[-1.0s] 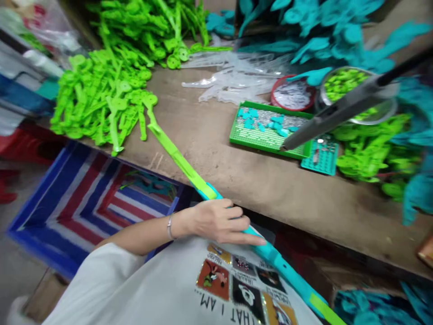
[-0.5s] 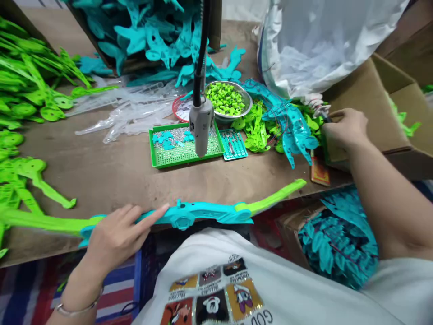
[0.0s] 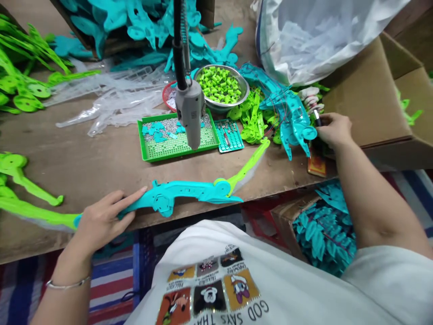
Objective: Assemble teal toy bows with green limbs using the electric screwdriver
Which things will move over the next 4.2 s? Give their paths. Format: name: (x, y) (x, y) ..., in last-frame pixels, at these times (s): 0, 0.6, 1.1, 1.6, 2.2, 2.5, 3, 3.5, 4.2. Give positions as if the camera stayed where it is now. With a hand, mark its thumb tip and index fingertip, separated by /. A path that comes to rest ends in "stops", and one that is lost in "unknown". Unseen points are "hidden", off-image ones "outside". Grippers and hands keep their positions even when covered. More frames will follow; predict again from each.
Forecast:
teal toy bow with green limbs: (164, 196) (155, 202) (154, 204) (156, 194) (158, 195) (160, 195) (159, 195) (166, 199) (166, 200)
small white piece: hidden hidden hidden hidden hidden (177, 99) (202, 166) hidden hidden
left hand: (132, 206)/(146, 188) (120, 212)/(137, 191) (119, 215)/(138, 192) (170, 202)/(164, 176) (172, 192)/(170, 170) (173, 192)/(171, 169) (176, 212)/(163, 172) (178, 221)/(169, 180) (174, 216)/(170, 182)
right hand: (314, 130)/(318, 117) (231, 189)/(215, 178) (220, 170)/(211, 168) (177, 104)/(172, 107) (179, 102)/(179, 101) (175, 100)/(176, 100) (204, 160)/(207, 159) (190, 185)/(194, 190) (187, 188)/(189, 194)

